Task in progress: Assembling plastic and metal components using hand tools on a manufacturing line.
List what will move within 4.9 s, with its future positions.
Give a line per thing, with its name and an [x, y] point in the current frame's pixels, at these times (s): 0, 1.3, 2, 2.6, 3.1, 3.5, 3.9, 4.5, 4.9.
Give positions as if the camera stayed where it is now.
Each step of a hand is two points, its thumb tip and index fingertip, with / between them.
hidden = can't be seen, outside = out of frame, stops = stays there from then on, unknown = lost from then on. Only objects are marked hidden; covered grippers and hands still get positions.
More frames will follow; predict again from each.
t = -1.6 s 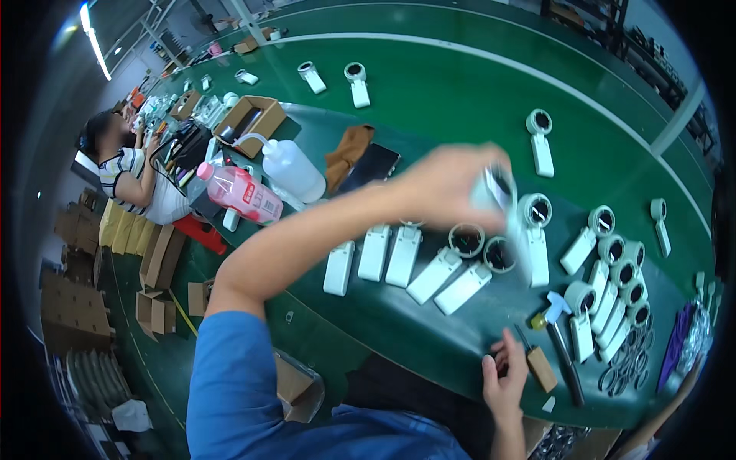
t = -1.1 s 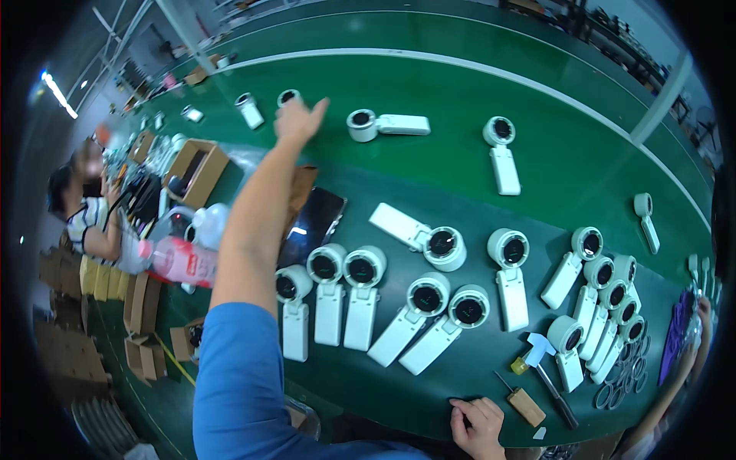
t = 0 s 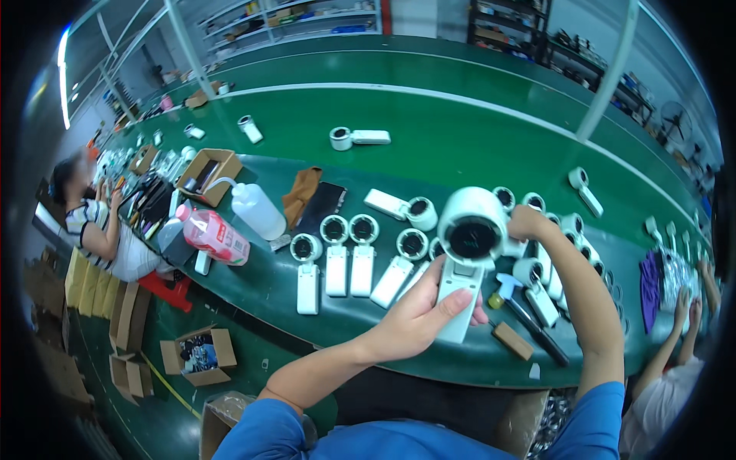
mint handheld fan: [467, 259] [460, 344] [455, 370] [460, 364] [470, 355] [432, 321] [477, 320] [479, 349] [478, 338]
wooden-handled awl: [512, 340] [537, 391] [528, 422] [519, 419] [512, 400] [509, 328] [515, 334] stops
silver trim ring: hidden hidden hidden hidden hidden hidden hidden [588, 338] [524, 356]
left hand: [471, 294]/[470, 260] [471, 386]/[476, 353] [471, 397]/[499, 329] [458, 384]/[470, 372] [470, 376]/[475, 369] [443, 313]/[446, 312] [457, 331]/[446, 291] [471, 323]/[482, 296] [450, 333]/[460, 287]
right hand: [499, 232]/[517, 236] [536, 402]/[547, 378] [534, 434]/[545, 410] [525, 428]/[515, 428] [525, 387]/[527, 365] [508, 343]/[520, 318] [469, 358]/[480, 334] [587, 349]/[595, 343] [537, 354]/[537, 352]

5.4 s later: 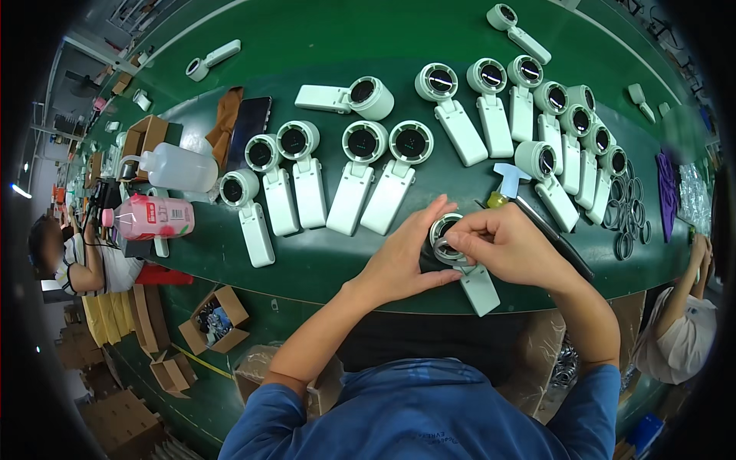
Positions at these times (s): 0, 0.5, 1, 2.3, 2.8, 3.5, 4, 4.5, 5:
mint handheld fan: [467, 270] [469, 270] [481, 292] [468, 262] [470, 271] [464, 263] [458, 265] [452, 259] [418, 193]
silver trim ring: [449, 240] [448, 236] hidden [454, 233] [457, 238] [458, 234] [462, 234] [459, 232] [429, 147]
left hand: [457, 279]/[444, 193] [455, 274]/[438, 191] [452, 250]/[437, 193] [467, 262]/[440, 198] [466, 259]/[428, 187] [465, 250]/[442, 187] [453, 216]/[452, 197] [460, 246]/[442, 186] [429, 166]/[418, 113]
right hand: [453, 240]/[454, 249] [454, 232]/[454, 243] [409, 208]/[410, 189] [469, 199]/[469, 204] [442, 171]/[439, 188] [527, 247]/[530, 240] [521, 251]/[528, 239] [522, 245]/[531, 232] [521, 253]/[530, 237]

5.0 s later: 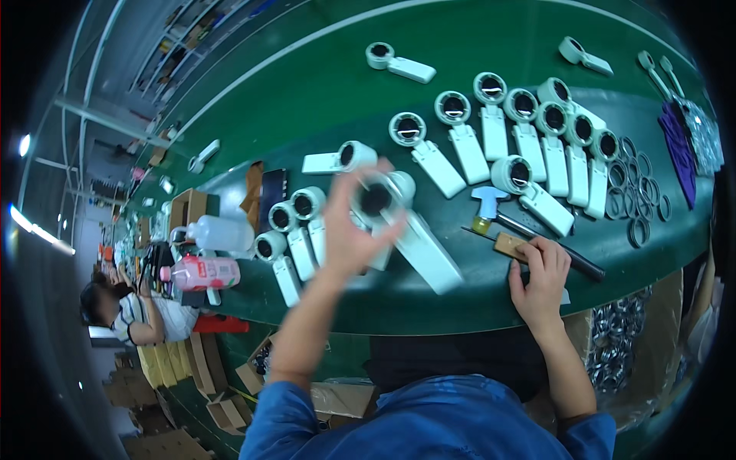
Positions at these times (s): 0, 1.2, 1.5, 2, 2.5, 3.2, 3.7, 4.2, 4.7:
mint handheld fan: [407, 230] [283, 178] [246, 163] stops
mint handheld fan: [399, 62] [412, 116] [404, 192] [396, 246] [443, 281] [439, 377] [436, 324] [410, 345] [391, 304]
wooden-handled awl: [511, 246] [511, 246] [511, 246] [511, 246] [511, 246] [511, 246] [511, 246] [516, 245] [517, 270]
silver trim ring: [376, 199] [305, 119] [293, 105] [293, 105] [293, 105] hidden hidden hidden hidden
left hand: [402, 208]/[381, 166] [395, 86]/[358, 60] [362, 192]/[313, 146] [352, 257]/[301, 190] [453, 291]/[465, 273] [444, 418]/[440, 342] [450, 361]/[445, 305] [434, 375]/[460, 321] [421, 320]/[421, 292]
right hand: [521, 265]/[526, 249] [479, 236]/[500, 226] [456, 290]/[494, 279] [437, 331]/[482, 317] [477, 347]/[483, 323] [481, 409]/[479, 387] [461, 364]/[466, 338] [532, 266]/[538, 242] [521, 294]/[526, 264]

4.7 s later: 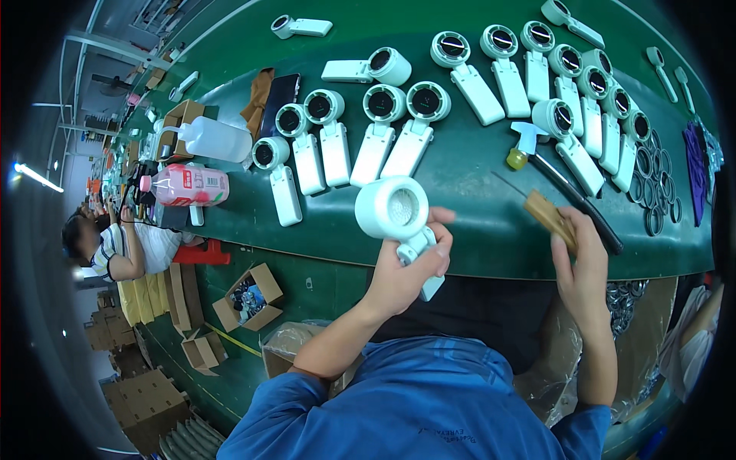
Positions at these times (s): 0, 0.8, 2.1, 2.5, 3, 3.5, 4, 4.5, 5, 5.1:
mint handheld fan: [407, 232] [422, 232] [391, 330] [387, 303] [423, 282] [420, 273] [393, 343] [395, 214] [471, 219] [474, 235]
wooden-handled awl: [549, 217] [520, 298] [522, 359] [525, 331] [529, 315] [521, 311] [527, 348] [562, 233] [577, 218] [577, 218]
left hand: [445, 252]/[447, 220] [460, 250]/[457, 240] [455, 306]/[439, 299] [453, 292]/[439, 276] [467, 289]/[456, 281] [462, 281]/[450, 279] [460, 326]/[444, 314] [432, 245]/[423, 205] [468, 186]/[439, 139] [472, 202]/[462, 160]
right hand: [548, 245]/[559, 213] [532, 323]/[532, 288] [529, 382]/[529, 350] [538, 349]/[537, 320] [525, 327]/[520, 302] [521, 319]/[513, 293] [520, 325]/[493, 337] [545, 261]/[542, 238] [489, 269]/[489, 223] [492, 276]/[486, 234]

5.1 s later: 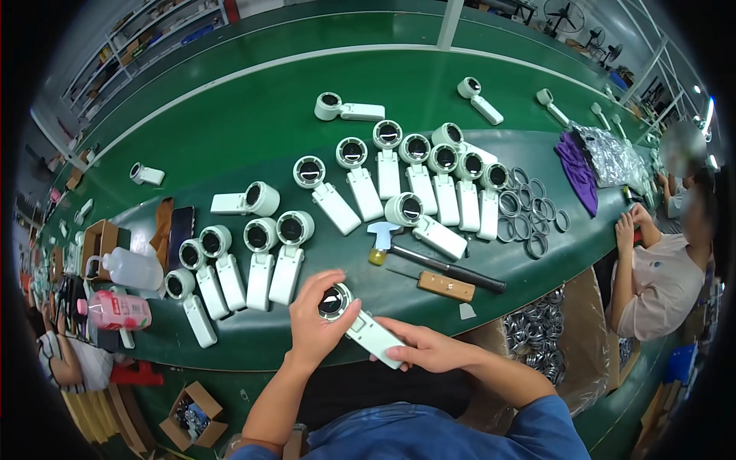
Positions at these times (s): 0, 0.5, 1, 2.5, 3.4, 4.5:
mint handheld fan: [359, 324] [369, 313] [375, 314] [383, 322] [397, 330] [368, 159]
silver trim ring: hidden [521, 214] [474, 247] [350, 304] hidden [341, 136]
left hand: [349, 299]/[331, 269] [369, 296]/[349, 267] [367, 316]/[355, 288] [356, 324]/[326, 270] [337, 304]/[323, 262] [353, 135]/[339, 119]
right hand: [385, 352]/[372, 319] [516, 210]/[519, 201] [481, 264]/[481, 261] [357, 301]/[352, 290] [326, 300]/[324, 287] [449, 311]/[459, 291]

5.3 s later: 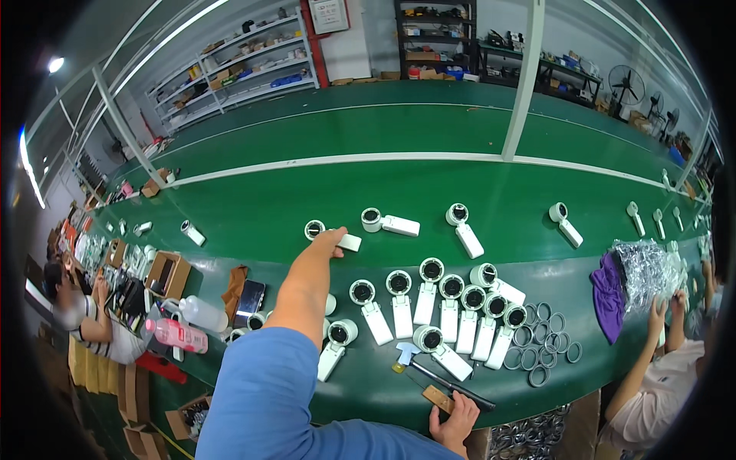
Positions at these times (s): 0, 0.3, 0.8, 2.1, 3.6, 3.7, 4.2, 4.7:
mint handheld fan: [331, 236] [336, 228] [329, 308] [332, 355] [276, 395] [284, 402] [334, 383] [358, 359]
wooden-handled awl: [438, 398] [439, 399] [409, 408] [356, 416] [362, 434] [372, 435] [415, 410] [438, 397]
left hand: [347, 227]/[340, 244] [333, 230]/[348, 231] [369, 336]/[371, 302] [354, 372]/[360, 362] [328, 398]/[322, 386] [336, 401]/[330, 392] [359, 382]/[356, 364] [380, 384]/[365, 355]
right hand: [436, 409]/[451, 396] [440, 410]/[453, 395] [444, 412]/[461, 386] [395, 430]/[393, 411] [400, 431]/[376, 420] [406, 434]/[385, 419] [429, 411]/[429, 394] [403, 410]/[411, 384]

